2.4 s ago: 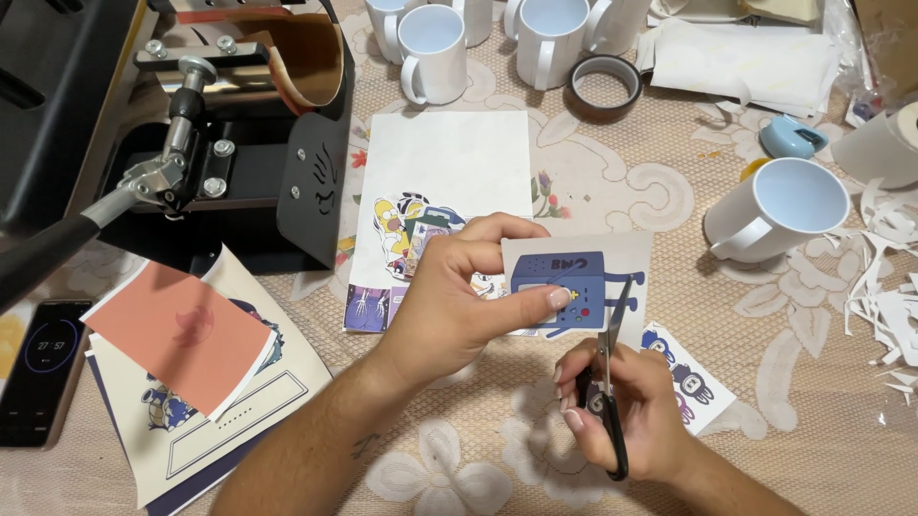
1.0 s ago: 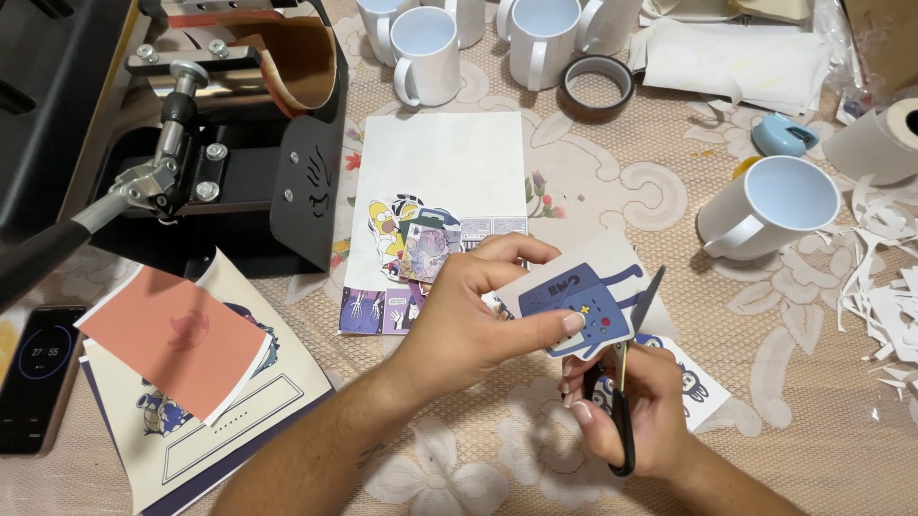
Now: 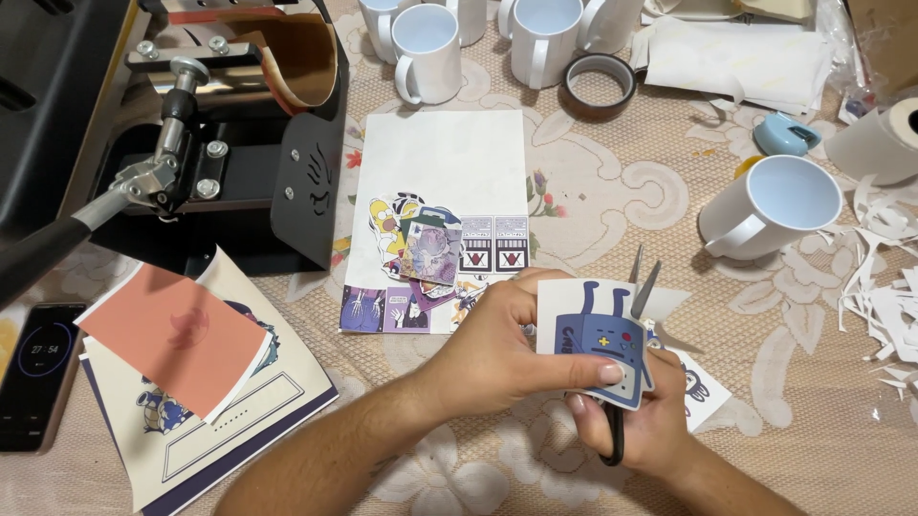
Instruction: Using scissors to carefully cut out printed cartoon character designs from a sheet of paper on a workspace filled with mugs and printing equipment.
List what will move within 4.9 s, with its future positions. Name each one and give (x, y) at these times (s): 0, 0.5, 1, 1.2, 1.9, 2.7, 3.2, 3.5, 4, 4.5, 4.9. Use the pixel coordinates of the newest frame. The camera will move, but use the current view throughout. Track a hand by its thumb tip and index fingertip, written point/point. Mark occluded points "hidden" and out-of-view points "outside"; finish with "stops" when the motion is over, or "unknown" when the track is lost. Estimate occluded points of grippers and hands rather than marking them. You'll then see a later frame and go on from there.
black-handled scissors: (625, 344) (629, 346) (629, 344) (627, 361) (614, 365) (609, 368) stops
blue BMO character paper print: (594, 343) (594, 345) (591, 340) (586, 318) (549, 283) (547, 288) (551, 295) (550, 294) (550, 292) (548, 288) (545, 277)
left hand: (616, 374)/(605, 355) (613, 376)/(601, 357) (603, 375)/(605, 348) (585, 351)/(577, 337) (541, 298)/(533, 291) (570, 303)/(565, 254) (573, 310)/(568, 277) (572, 307)/(568, 284) (573, 307)/(569, 273) (570, 302)/(566, 266) (560, 293)/(565, 272)
right hand: (577, 393)/(587, 377) (579, 393)/(587, 370) (582, 393)/(584, 363) (579, 391)/(586, 380) (566, 394)/(569, 376) (565, 395)/(566, 375) (567, 392)/(569, 372) stops

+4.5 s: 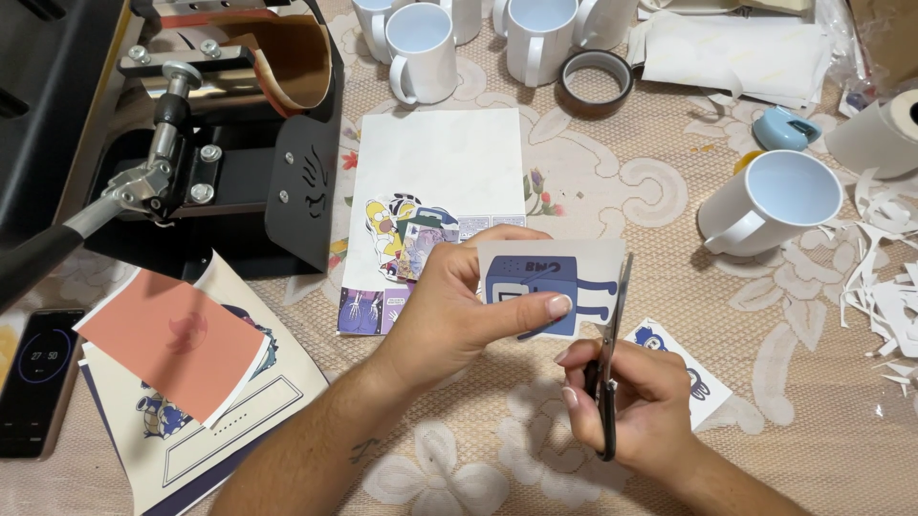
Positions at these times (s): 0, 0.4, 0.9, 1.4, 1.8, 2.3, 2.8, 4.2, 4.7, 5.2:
black-handled scissors: (607, 361) (604, 363) (594, 377) (602, 385) (606, 380) (611, 376) (612, 373) (593, 383) stops
blue BMO character paper print: (544, 290) (540, 279) (533, 243) (548, 264) (559, 275) (560, 285) (558, 286) (583, 280) (584, 284) (585, 288)
left hand: (565, 303)/(561, 267) (555, 295)/(560, 273) (543, 277)/(546, 258) (569, 299)/(565, 307) (581, 306)/(571, 330) (581, 311)/(563, 347) (583, 313)/(583, 328) (578, 312)/(571, 314) (578, 314)/(576, 311) (581, 316)/(567, 340)
right hand: (564, 386)/(566, 368) (563, 386)/(565, 366) (554, 403)/(554, 383) (558, 421)/(553, 392) (561, 416)/(559, 383) (561, 409)/(563, 376) (563, 400)/(565, 378) (551, 422)/(549, 396) stops

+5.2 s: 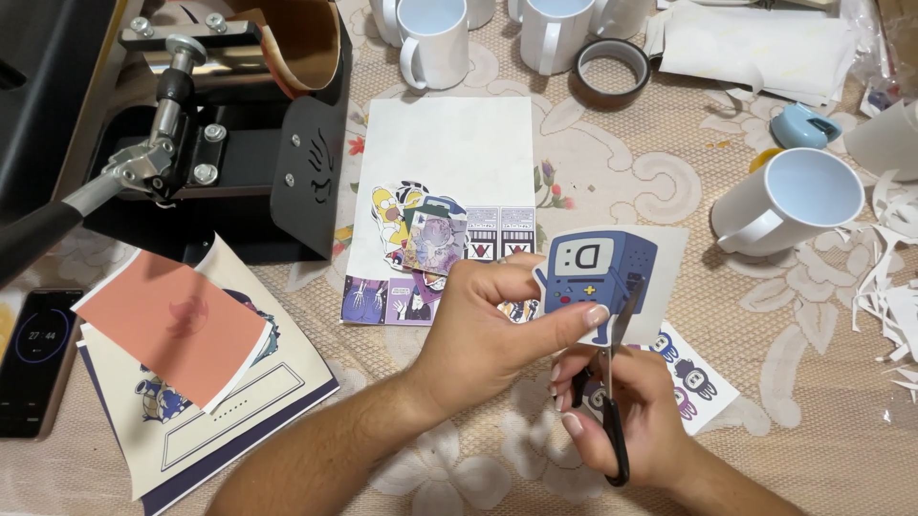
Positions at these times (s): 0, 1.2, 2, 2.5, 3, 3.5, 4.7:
black-handled scissors: (607, 377) (606, 379) (626, 368) (624, 368) (622, 364) (628, 362) (607, 371)
blue BMO character paper print: (604, 282) (582, 291) (590, 307) (594, 320) (592, 317) (594, 327) (561, 274)
left hand: (599, 312)/(584, 336) (594, 302)/(575, 318) (601, 317)/(583, 328) (610, 330)/(594, 330) (607, 329)/(600, 319) (613, 340)/(588, 346) (574, 283)/(574, 276)
right hand: (564, 412)/(561, 385) (563, 418)/(559, 393) (579, 402)/(577, 380) (578, 393)/(579, 387) (577, 391)/(581, 384) (582, 393)/(582, 379) (564, 397)/(565, 383)

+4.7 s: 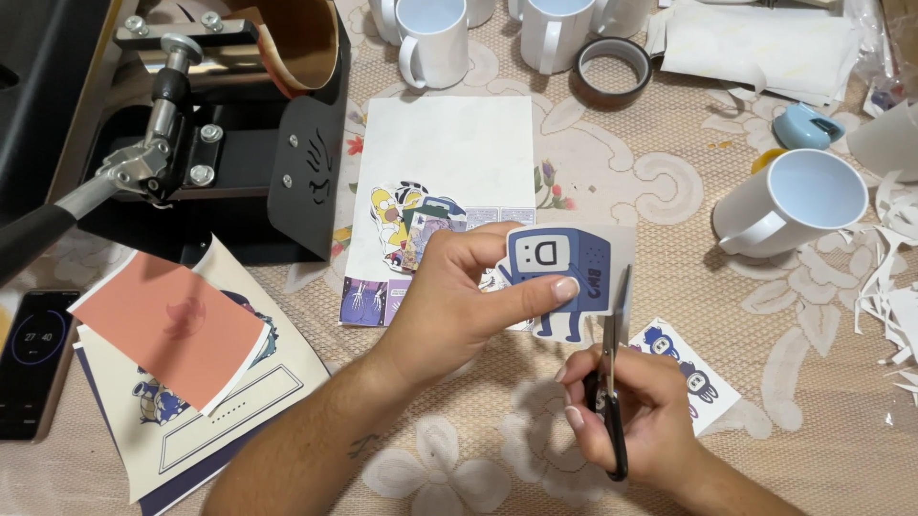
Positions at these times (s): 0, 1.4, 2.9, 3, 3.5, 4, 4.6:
black-handled scissors: (608, 376) (609, 376) (617, 369) stops
blue BMO character paper print: (562, 278) (564, 305) (575, 318) (576, 322) (579, 327) (581, 330) (565, 287)
left hand: (575, 287)/(575, 280) (592, 303)/(557, 329) (602, 318)/(581, 330) (603, 323)/(590, 330) (605, 328)/(596, 329) (606, 335)/(596, 332) (585, 302)/(553, 320)
right hand: (565, 401)/(566, 387) (566, 411)/(569, 384) (572, 397)/(582, 397) (575, 398)/(597, 401) (577, 395)/(600, 395) (579, 392)/(596, 390) (575, 393)/(577, 374)

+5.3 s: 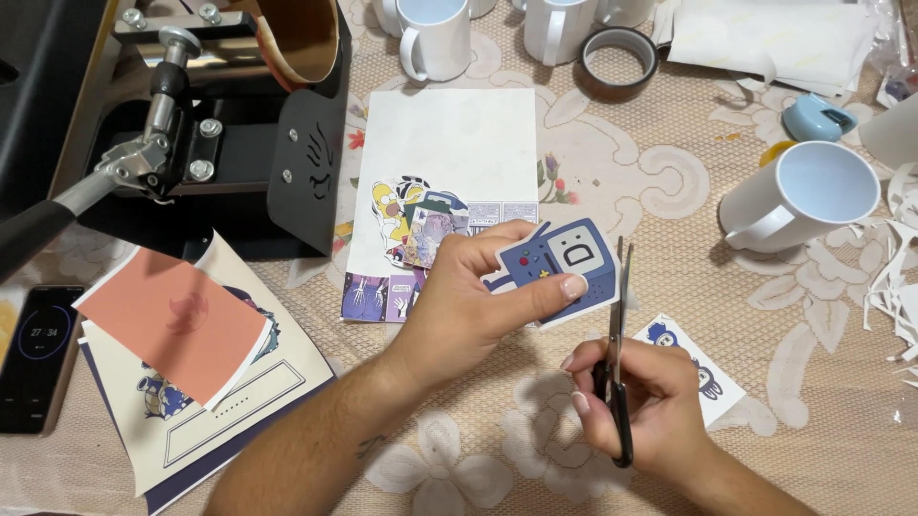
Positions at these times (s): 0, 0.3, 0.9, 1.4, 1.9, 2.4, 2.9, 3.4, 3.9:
black-handled scissors: (614, 360) (621, 357) (622, 360) (621, 360) (619, 355) (625, 357) (620, 359) (618, 356) (661, 337)
blue BMO character paper print: (558, 272) (571, 264) (570, 285) (571, 282) (568, 279) (577, 286) (572, 284) stops
left hand: (580, 283)/(580, 277) (586, 298)/(600, 275) (590, 300)/(586, 280) (594, 301)/(597, 294) (590, 297)/(594, 284) (595, 306)/(595, 295) (590, 303)/(579, 306) (589, 302)/(587, 298) (587, 298)/(588, 285)
right hand: (572, 391)/(573, 375) (576, 389)/(578, 375) (574, 396)/(576, 369) (577, 394)/(576, 369) (574, 389)/(575, 367) (580, 391)/(581, 369) (575, 393)/(576, 369) (574, 387)/(576, 369) (593, 371)/(609, 354)

